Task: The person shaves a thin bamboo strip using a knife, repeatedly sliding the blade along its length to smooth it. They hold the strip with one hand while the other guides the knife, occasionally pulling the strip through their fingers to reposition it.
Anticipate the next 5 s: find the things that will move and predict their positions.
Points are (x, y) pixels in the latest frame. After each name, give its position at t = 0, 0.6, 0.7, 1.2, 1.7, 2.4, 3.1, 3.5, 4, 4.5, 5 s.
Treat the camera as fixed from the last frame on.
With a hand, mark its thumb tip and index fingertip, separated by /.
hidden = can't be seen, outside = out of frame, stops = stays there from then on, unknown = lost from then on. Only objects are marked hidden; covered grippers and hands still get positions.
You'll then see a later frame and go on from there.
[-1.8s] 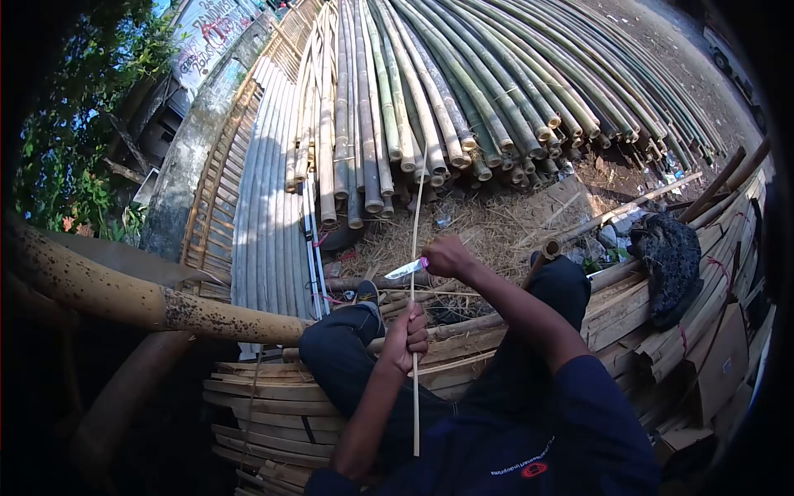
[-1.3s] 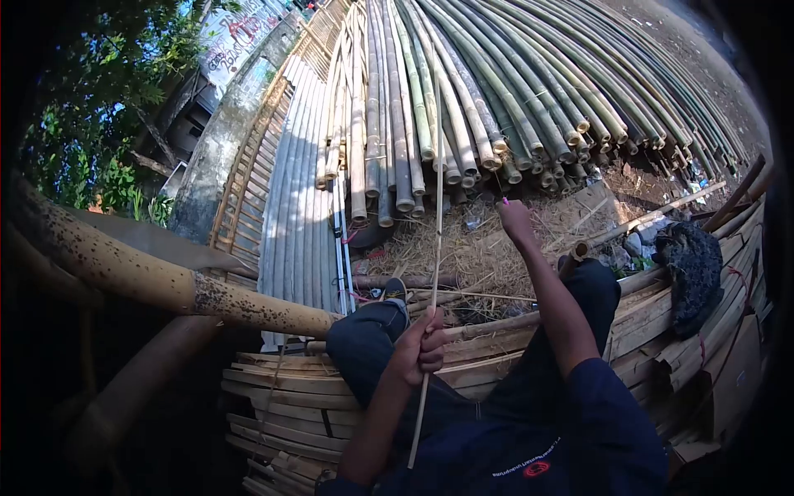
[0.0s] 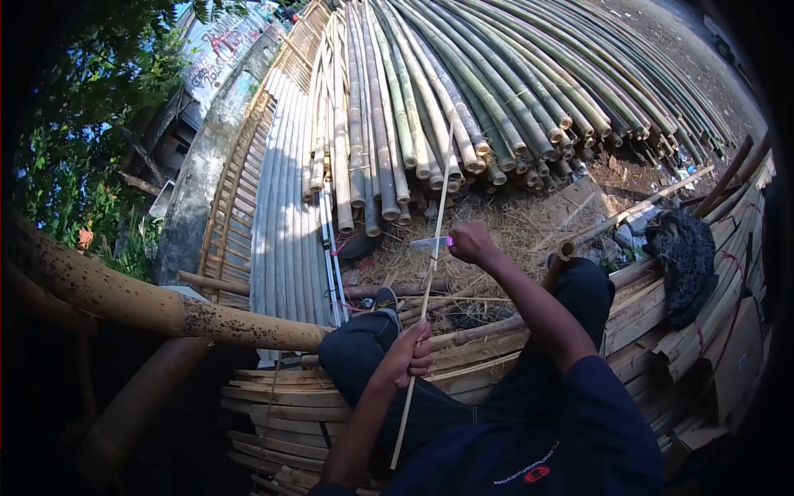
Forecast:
thin bamboo strip: (428, 288) (468, 319) (456, 320) (399, 313) (382, 303) (410, 292) (449, 275) (462, 283) (417, 298) (408, 281) (442, 268)
knife with pink handle: (437, 242) (520, 178) (504, 180) (428, 236) (404, 245) (431, 241) (450, 196) (488, 163) (529, 164) (412, 258) (462, 169)
left hand: (421, 316)/(420, 337) (388, 462)/(382, 478) (383, 463)/(377, 478) (398, 407)/(398, 422) (383, 338)/(393, 355) (410, 355)/(418, 370) (442, 350)/(447, 365) (425, 394)/(428, 409) (386, 425)/(388, 439) (399, 364)/(406, 383) (431, 388)/(436, 405)
right hand: (451, 242)/(458, 240) (517, 173)/(524, 187) (502, 177)/(510, 190) (410, 251)/(405, 256) (388, 262)/(392, 275) (438, 243)/(451, 242) (465, 197)/(474, 198) (500, 164)/(509, 169) (538, 168)/(547, 172) (425, 258)/(436, 254) (468, 173)/(476, 177)

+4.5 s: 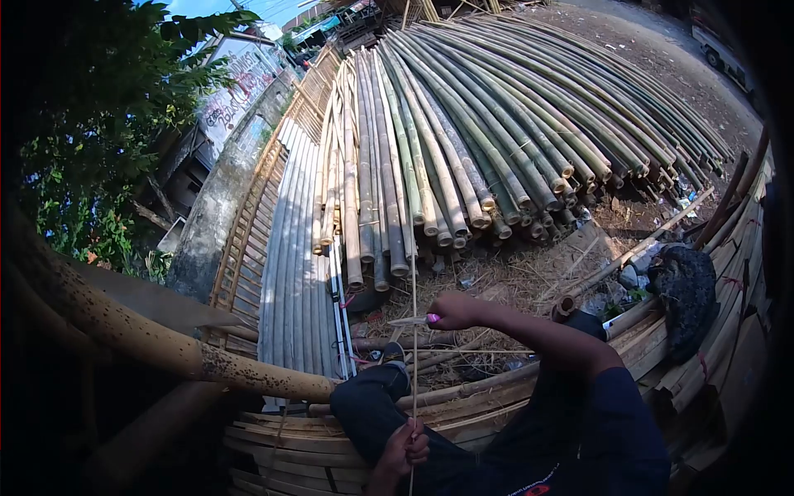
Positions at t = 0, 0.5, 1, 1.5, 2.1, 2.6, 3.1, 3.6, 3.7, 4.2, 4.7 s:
thin bamboo strip: (416, 341) (447, 329) (425, 332) (460, 334) (459, 334) (453, 331) (459, 321) (476, 333) stops
knife with pink handle: (419, 320) (466, 234) (423, 307) (476, 220) (483, 221) (467, 243) (512, 212) (489, 228) (477, 244) (496, 222) (498, 223)
left hand: (406, 416)/(412, 433) (436, 438)/(441, 452) (429, 405)/(437, 418) (445, 438)/(452, 449) (434, 460)/(434, 475) (426, 458)/(428, 472) (427, 451)/(430, 465) (449, 467)/(449, 479) stops
right hand: (431, 321)/(442, 316) (472, 238)/(480, 242) (440, 302)/(449, 300) (487, 226)/(494, 229) (488, 225)/(495, 228) (484, 235)/(492, 234) (505, 214)/(514, 220) (499, 229)/(507, 227) (490, 247)/(497, 245) (504, 226)/(514, 229) (478, 234)/(482, 233)

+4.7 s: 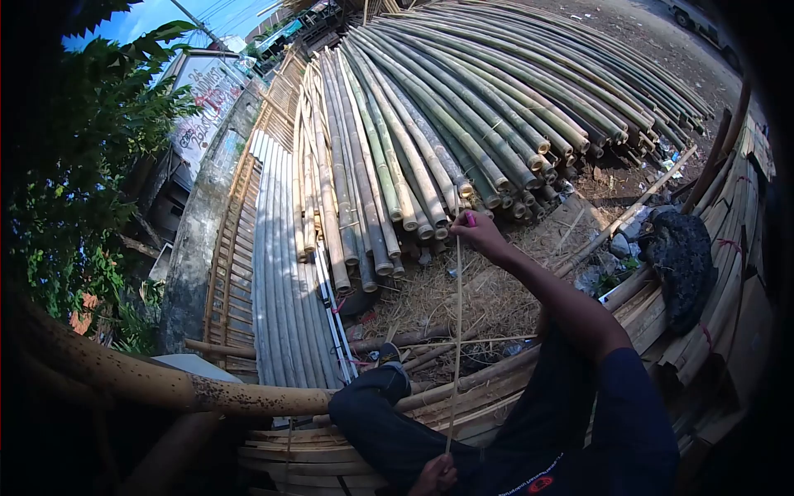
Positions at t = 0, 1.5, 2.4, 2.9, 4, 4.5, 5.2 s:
thin bamboo strip: (458, 335) (455, 343) (485, 342) (449, 345) (452, 355) (465, 350) (483, 351)
knife with pink handle: (469, 216) (451, 218) (480, 208) (445, 248) (444, 262) (452, 233) (483, 209)
right hand: (449, 230)/(453, 229) (463, 224)/(472, 226) (478, 210)/(484, 216) (456, 249)/(465, 248) (457, 256)/(466, 253) (456, 237)/(467, 240) (473, 205)/(478, 219)

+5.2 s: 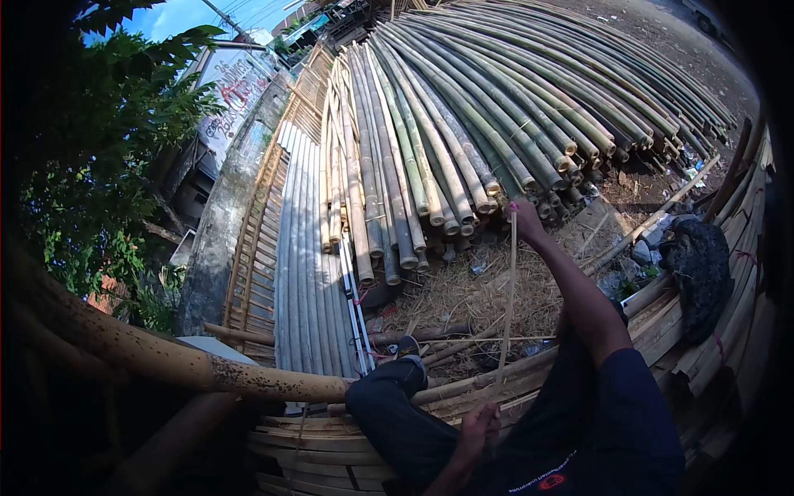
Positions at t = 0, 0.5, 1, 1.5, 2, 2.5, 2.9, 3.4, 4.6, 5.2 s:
thin bamboo strip: (505, 345) (471, 344) (457, 306) (451, 318) (447, 322) (453, 324) (454, 311) (499, 327) (441, 278) (434, 276)
knife with pink handle: (511, 206) (479, 223) (462, 249) (452, 259) (457, 262) (487, 211) (463, 212) (564, 168) (447, 269) (437, 288)
left hand: (490, 400)/(495, 413) (460, 320)/(482, 325) (453, 261)/(459, 273) (447, 279)/(454, 289) (444, 276)/(451, 287) (455, 282)/(462, 293) (443, 277)/(448, 275) (478, 355)/(482, 359) (438, 280)/(439, 294) (436, 284)/(440, 292)
right hand: (502, 201)/(506, 215) (462, 234)/(478, 240) (472, 251)/(482, 249) (458, 256)/(466, 255) (461, 262)/(470, 258) (475, 214)/(485, 227) (450, 226)/(458, 233) (547, 163)/(542, 169) (456, 274)/(468, 273) (447, 285)/(456, 281)

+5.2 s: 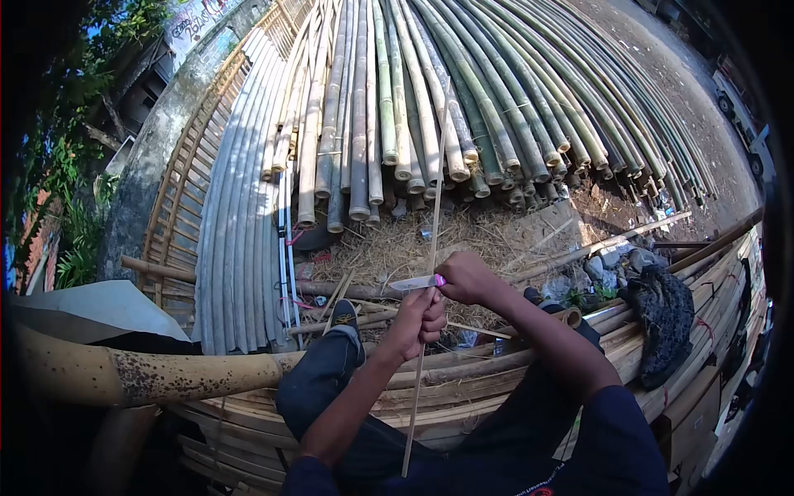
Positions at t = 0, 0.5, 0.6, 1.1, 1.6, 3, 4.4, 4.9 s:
thin bamboo strip: (431, 273) (457, 269) (455, 269) (470, 247) (436, 250) (433, 225) (429, 220) (442, 244)
knife with pink handle: (422, 281) (525, 192) (490, 194) (519, 169) (428, 273) (422, 270) (440, 225) (457, 204)
left hand: (432, 283)/(434, 296) (448, 294)/(451, 310) (444, 286)/(449, 303) (449, 292)/(455, 309) (431, 288)/(435, 307) (427, 276)/(433, 296) (428, 267)/(433, 285) (439, 282)/(441, 300)
right hand: (438, 282)/(448, 277) (519, 184)/(500, 206) (474, 201)/(460, 212) (504, 177)/(499, 197) (440, 268)/(449, 265) (434, 267)/(446, 265) (443, 233)/(458, 239) (472, 212)/(482, 219)

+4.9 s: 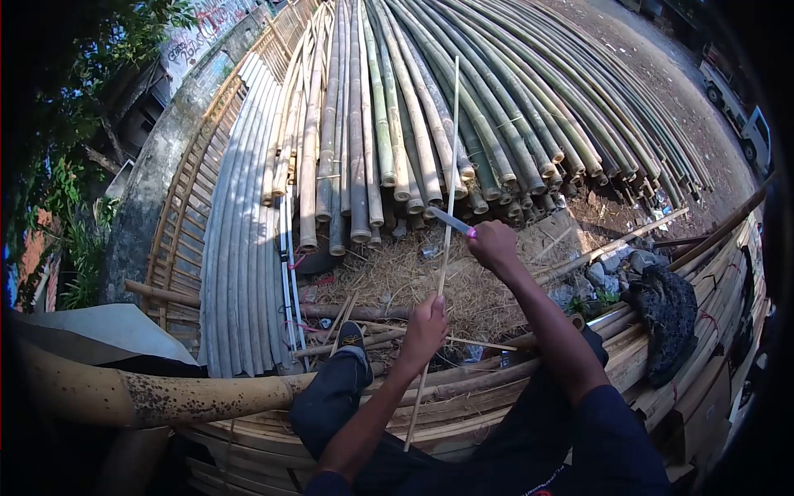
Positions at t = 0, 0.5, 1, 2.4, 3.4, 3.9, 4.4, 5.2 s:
thin bamboo strip: (444, 263) (440, 250) (444, 268) (449, 263) (490, 233) (442, 230) (443, 250) (448, 269)
knife with pink handle: (457, 223) (444, 272) (454, 228) (540, 196) (569, 191) (451, 259) (436, 264) (459, 230)
left hand: (443, 299)/(446, 316) (441, 296)/(444, 310) (444, 299)/(446, 314) (447, 309)/(450, 325) (441, 321)/(445, 336) (435, 294)/(446, 309) (439, 302)/(437, 306) (445, 306)/(446, 321)
right hand: (472, 229)/(481, 236) (455, 273)/(466, 273) (464, 235)/(475, 241) (538, 199)/(547, 215) (562, 195)/(563, 204) (453, 271)/(470, 270) (450, 267)/(461, 267) (472, 234)/(484, 237)

